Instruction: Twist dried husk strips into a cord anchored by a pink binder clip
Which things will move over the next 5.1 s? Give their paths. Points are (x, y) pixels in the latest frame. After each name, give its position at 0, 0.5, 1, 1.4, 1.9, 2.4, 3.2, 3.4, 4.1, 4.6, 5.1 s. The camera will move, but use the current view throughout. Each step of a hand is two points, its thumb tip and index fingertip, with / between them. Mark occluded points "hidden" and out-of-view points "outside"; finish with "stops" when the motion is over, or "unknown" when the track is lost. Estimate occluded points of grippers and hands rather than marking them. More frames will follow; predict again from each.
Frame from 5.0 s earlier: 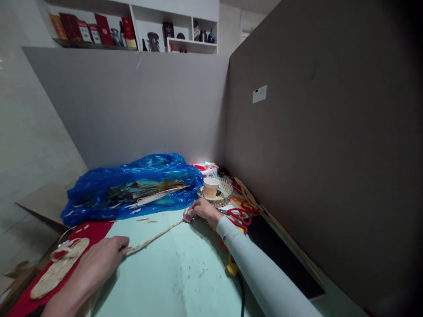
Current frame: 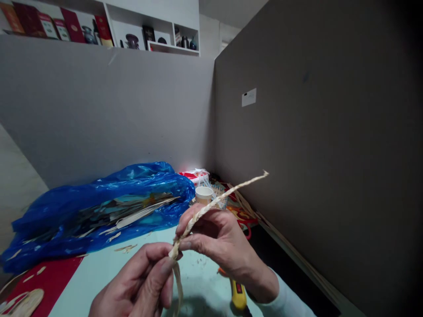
braided husk cord: (192, 222) (185, 222) (184, 219) (186, 225) (184, 228) (187, 221) (180, 226) (179, 226) (167, 239) (165, 250) (166, 252)
right hand: (179, 246)/(182, 236) (173, 241)/(172, 229) (175, 236)/(172, 235) (178, 244)/(170, 245) (178, 241)/(169, 246) (180, 227)/(176, 231) (179, 232)/(179, 237) (178, 235)/(178, 241) (184, 230)/(183, 226) (186, 229)/(183, 228) (183, 238)/(182, 234)

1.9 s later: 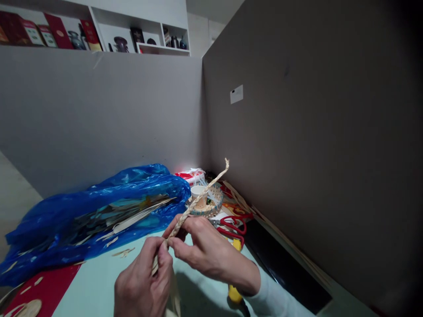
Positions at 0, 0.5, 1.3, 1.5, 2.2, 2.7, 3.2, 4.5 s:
braided husk cord: (177, 228) (178, 220) (175, 226) (174, 226) (163, 240) (163, 251) (163, 253) (165, 250)
right hand: (170, 240)/(162, 246) (172, 227)/(169, 231) (173, 232)/(174, 237) (172, 235)/(172, 241) (181, 230)/(180, 226) (184, 229)/(180, 228) (181, 238)/(179, 234) (169, 230)/(177, 234)

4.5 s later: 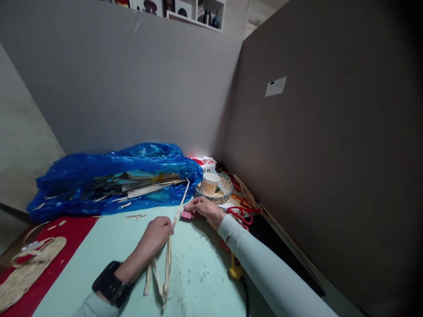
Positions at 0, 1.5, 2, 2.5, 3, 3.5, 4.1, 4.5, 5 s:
braided husk cord: (174, 222) (181, 222) (186, 222) (185, 222) (186, 223) stops
left hand: (169, 227)/(172, 235) (189, 217)/(184, 229) (192, 222)/(185, 230) (191, 225)/(184, 233) (187, 231)/(184, 239) (188, 233)/(189, 239) (190, 250)/(194, 254) (194, 233)/(190, 238) (191, 232)/(188, 241)
right hand: (179, 206)/(186, 211) (179, 204)/(183, 214) (196, 210)/(195, 214) (188, 229)/(185, 235) (190, 230)/(189, 239) (192, 232)/(191, 238) (194, 234)/(190, 239) (192, 232)/(187, 238) (198, 235)/(198, 245)

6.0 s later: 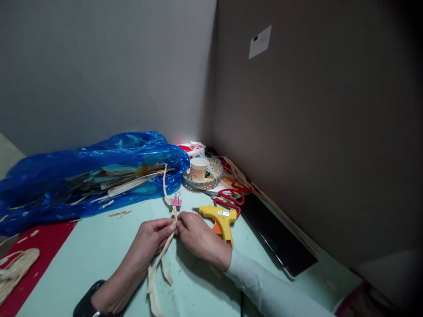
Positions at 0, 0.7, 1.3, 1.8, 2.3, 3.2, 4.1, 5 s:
left hand: (182, 226)/(181, 227) (179, 234)/(183, 241) (175, 223)/(176, 228) (180, 225)/(172, 238) (178, 225)/(177, 234) (179, 229)/(175, 243) (172, 236)/(175, 247) (180, 231)/(176, 243)
right hand: (179, 223)/(177, 232) (183, 224)/(176, 230) (181, 225)/(174, 234) (185, 225)/(185, 235) (177, 252)/(171, 243) (178, 223)/(177, 238) (182, 229)/(175, 239) (180, 234)/(180, 238)

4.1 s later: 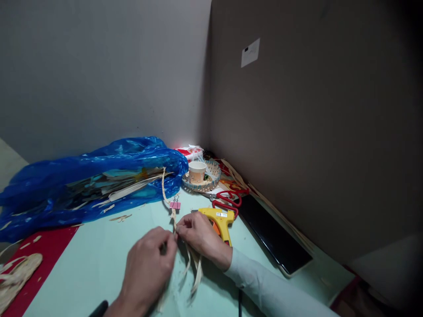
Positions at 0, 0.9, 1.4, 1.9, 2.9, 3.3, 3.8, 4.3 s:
left hand: (172, 237)/(175, 249) (179, 233)/(176, 244) unknown
right hand: (182, 231)/(175, 241) (179, 236)/(180, 239) (176, 231)/(180, 238) (178, 229)/(177, 241) (180, 232)/(173, 245) (183, 234)/(175, 246) (189, 256)/(181, 255) (177, 242)/(179, 246)

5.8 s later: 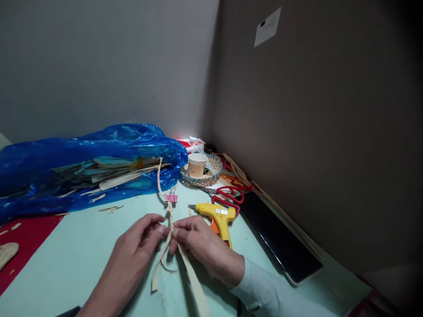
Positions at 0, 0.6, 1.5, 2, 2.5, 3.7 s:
left hand: (169, 227)/(168, 231) (176, 233)/(169, 253) (180, 237)/(175, 243) (168, 237)/(166, 260) (173, 267)/(184, 268) (175, 228)/(165, 247)
right hand: (171, 234)/(168, 252) (183, 241)/(179, 252) (173, 231)/(172, 241) (175, 235)/(176, 255) (171, 238)/(169, 253) (176, 232)/(179, 234)

